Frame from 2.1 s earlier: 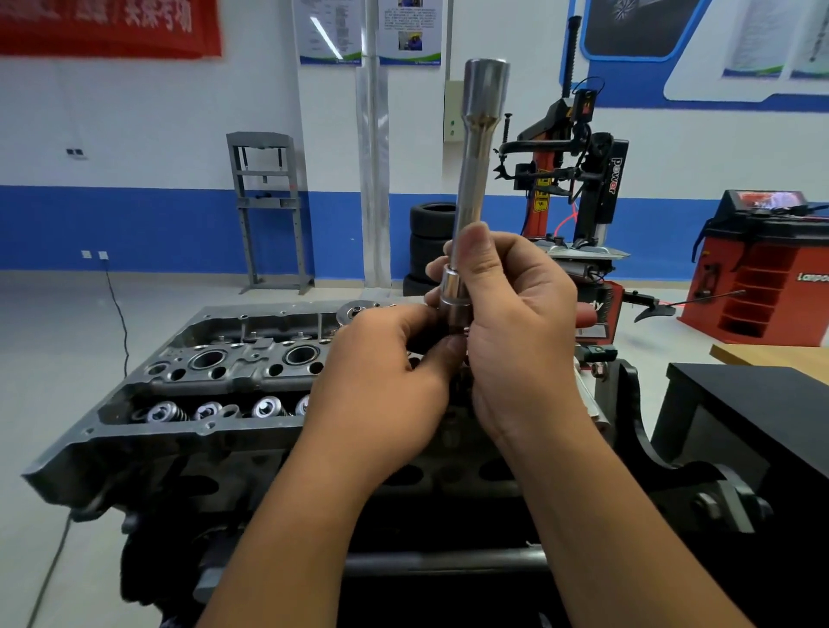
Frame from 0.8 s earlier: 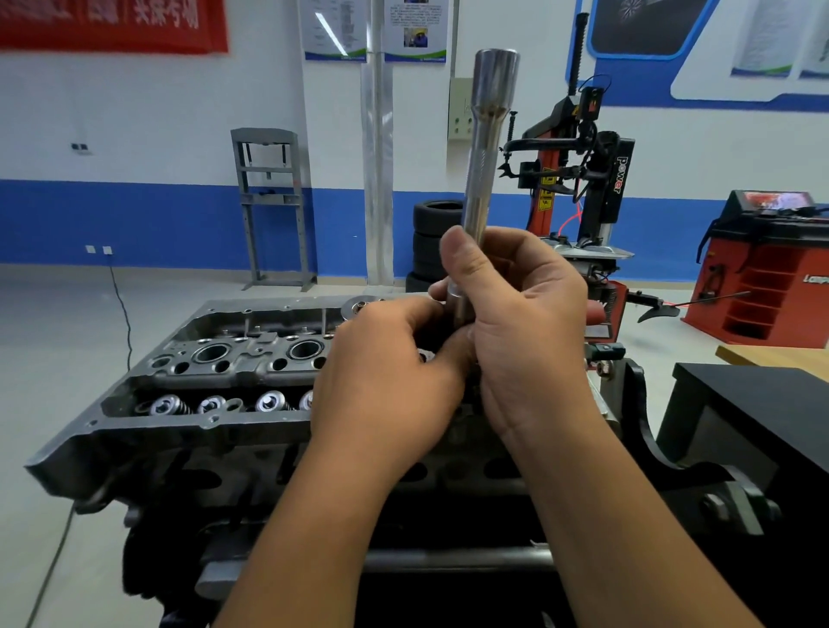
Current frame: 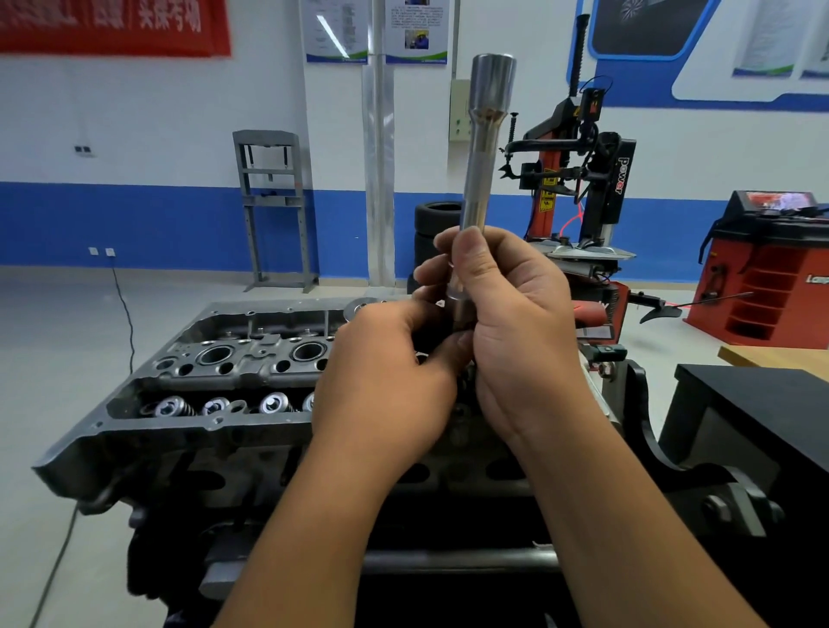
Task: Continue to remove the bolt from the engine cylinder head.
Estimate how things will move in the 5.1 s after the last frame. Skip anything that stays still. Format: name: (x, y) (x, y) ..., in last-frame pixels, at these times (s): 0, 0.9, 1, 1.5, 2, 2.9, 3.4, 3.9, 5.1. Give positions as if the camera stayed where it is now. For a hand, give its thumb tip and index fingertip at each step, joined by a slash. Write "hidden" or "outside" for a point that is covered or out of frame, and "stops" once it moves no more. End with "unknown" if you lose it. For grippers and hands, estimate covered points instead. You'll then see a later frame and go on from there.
right hand: (458, 234)/(439, 250) (473, 224)/(452, 250) (479, 220)/(453, 247) (476, 224)/(456, 244) (460, 224)/(446, 240) (468, 224)/(450, 246) (458, 230)/(460, 247) (466, 224)/(459, 246) (474, 221)/(449, 247)

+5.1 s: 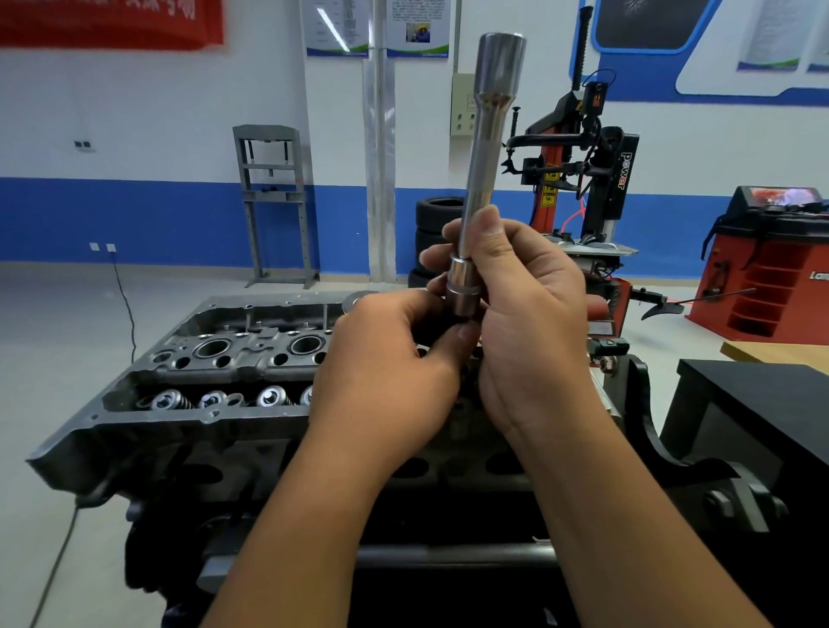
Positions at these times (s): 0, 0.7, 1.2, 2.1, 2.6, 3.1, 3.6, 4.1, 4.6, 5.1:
long chrome socket extension with bit: (478, 195) (481, 197) (475, 199) (478, 197) (471, 196) (485, 197) (481, 197) (484, 200) (486, 163) (486, 138)
left hand: (483, 320)/(483, 304) (486, 321)/(472, 309) (479, 324)/(472, 304) (488, 319)/(463, 313) (489, 322)/(465, 314) (487, 320)/(476, 305) (482, 321)/(491, 297) (455, 337)/(481, 318) (373, 321)/(414, 306) (462, 346)/(435, 363)
right hand: (474, 210)/(449, 237) (453, 220)/(461, 239) (472, 215)/(454, 237) (461, 217)/(462, 234) (461, 216)/(459, 236) (461, 217)/(455, 237) (470, 208)/(446, 244) (495, 194)/(444, 246) (511, 148)/(448, 213) (523, 105)/(456, 182)

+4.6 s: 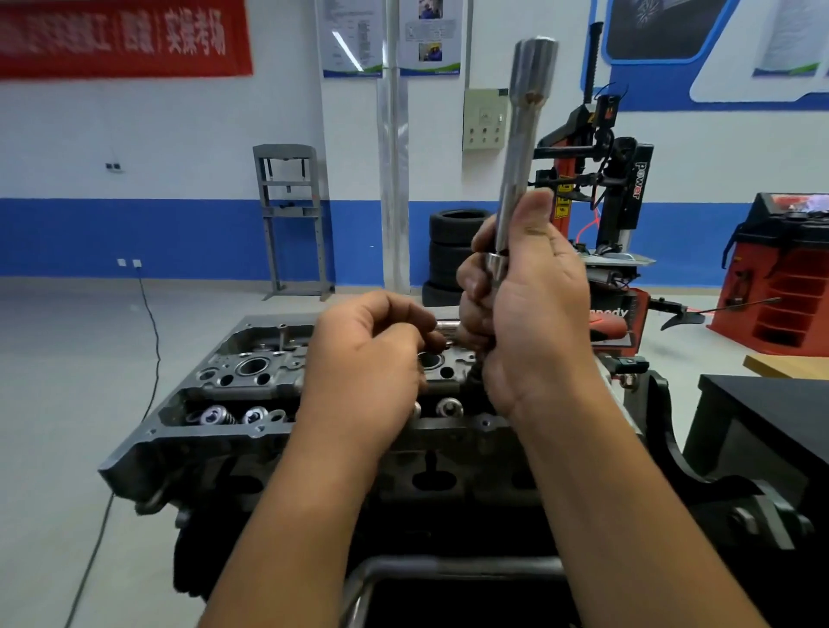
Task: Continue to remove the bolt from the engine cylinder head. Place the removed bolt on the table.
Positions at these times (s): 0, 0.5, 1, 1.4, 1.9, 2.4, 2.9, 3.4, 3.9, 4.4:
long chrome socket extension with bit: (510, 201) (511, 179) (543, 132) (657, 203) outside hidden hidden hidden outside (186, 250)
ratchet wrench with red handle: (453, 326) (453, 326) (453, 326) (453, 326) (453, 326) (453, 326) (453, 326) (453, 326) (453, 326) (483, 331)
long dark cylinder head bolt: hidden (483, 360) (492, 345) (441, 245) outside hidden hidden hidden hidden hidden
left hand: (404, 342)/(443, 329) (488, 366)/(462, 381) (476, 347)/(469, 372) (450, 226)/(467, 245) outside unknown
right hand: (533, 186)/(476, 245) (545, 151)/(484, 218) (571, 107)/(508, 166) (716, 144)/(629, 188) outside unknown

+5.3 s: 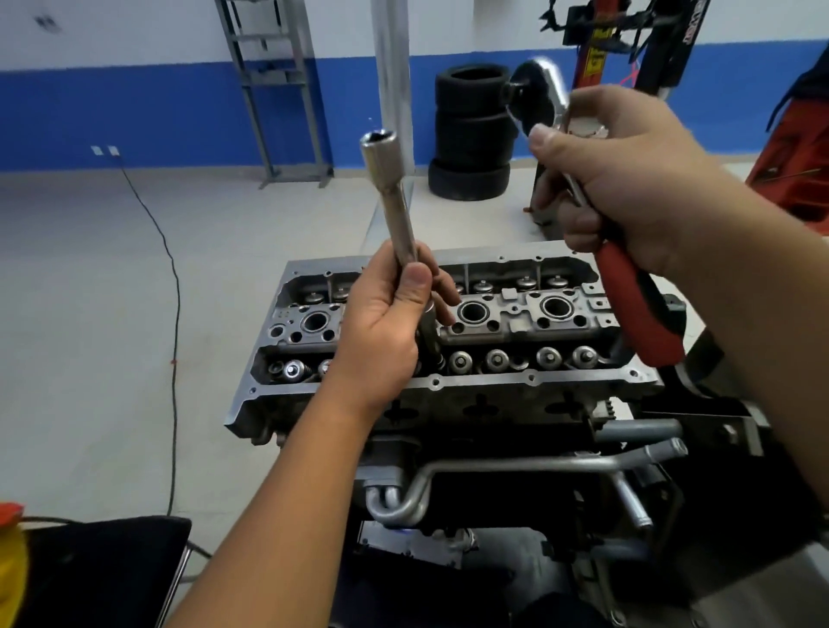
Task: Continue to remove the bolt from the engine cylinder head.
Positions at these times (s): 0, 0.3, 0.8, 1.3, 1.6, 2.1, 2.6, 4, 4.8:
long chrome socket extension with bit: (408, 259) (422, 264) (431, 266) (442, 274) (446, 273) (443, 266) (440, 259) (424, 274) (435, 277)
ratchet wrench with red handle: (596, 220) (588, 192) (615, 133) (704, 103) (757, 91) (671, 272) (647, 216) (663, 164) (713, 147)
left hand: (424, 258)/(439, 270) (441, 276)/(450, 284) (446, 282)/(453, 282) (460, 286)/(464, 293) (459, 284)/(469, 291) (492, 181)/(513, 172) (495, 172)/(465, 224) (468, 198)/(454, 231) (445, 246)/(467, 244)
right hand: (536, 126)/(538, 124) (503, 131)/(497, 42) (475, 138)/(410, 44) (491, 130)/(452, 50) (514, 127)/(455, 59) (514, 154)/(462, 137) (654, 254)/(658, 164) (536, 184)/(536, 185) (494, 172)/(411, 105)

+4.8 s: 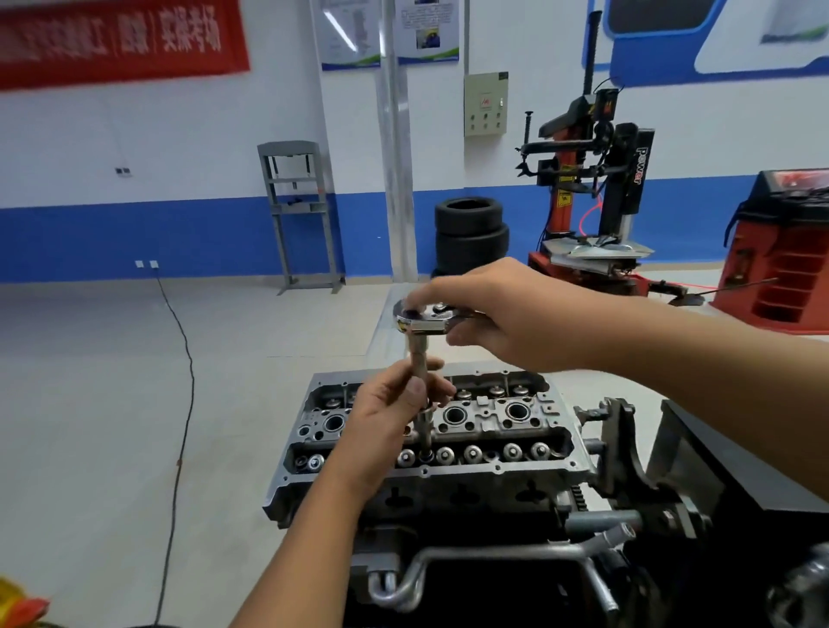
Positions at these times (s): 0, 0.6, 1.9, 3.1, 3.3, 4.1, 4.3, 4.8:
long chrome socket extension with bit: (421, 392) (417, 384) (413, 378) (411, 375) (406, 372) (415, 380) (425, 376) (417, 376)
ratchet wrench with red handle: (551, 334) (510, 289) (473, 395) stops
left hand: (427, 373)/(442, 370) (410, 381)/(428, 376) (417, 387)/(417, 376) (422, 399)/(433, 390) (419, 401)/(428, 387) (423, 411)/(428, 386) (424, 409)/(439, 400) (422, 409)/(437, 398)
right hand: (450, 335)/(403, 302) (449, 280)/(412, 243) (399, 353)/(392, 360) (402, 378)/(409, 378) (401, 375)/(395, 379) (401, 379)/(408, 379) (415, 373)/(409, 376) (416, 373)/(410, 383)

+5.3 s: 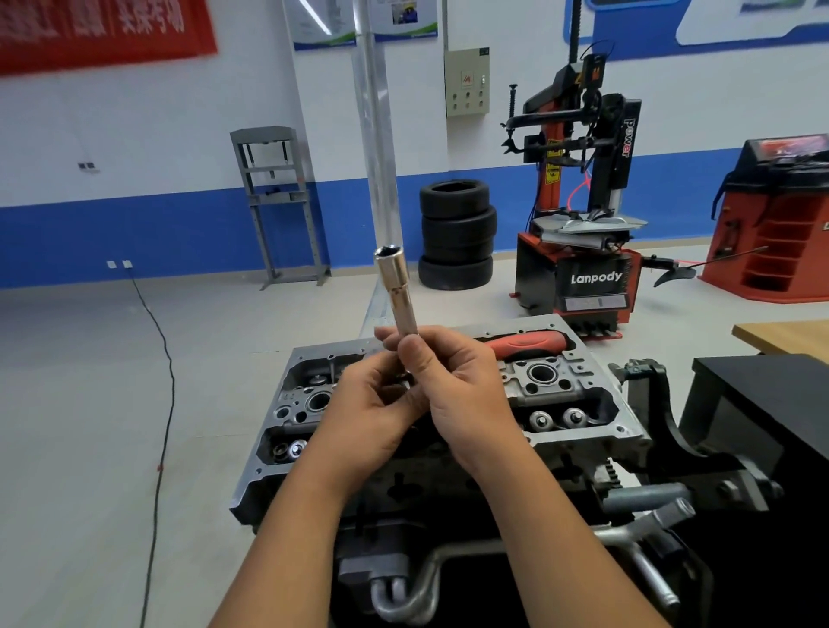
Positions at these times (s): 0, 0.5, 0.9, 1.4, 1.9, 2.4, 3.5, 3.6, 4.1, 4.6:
right hand: (402, 326)/(383, 323) (409, 321)/(403, 323) (404, 324)/(408, 327) (420, 314)/(392, 328) (409, 324)/(389, 329) (411, 318)/(401, 321) (412, 327)/(389, 336) (412, 325)/(385, 341) (416, 319)/(395, 337) (416, 325)/(400, 334)

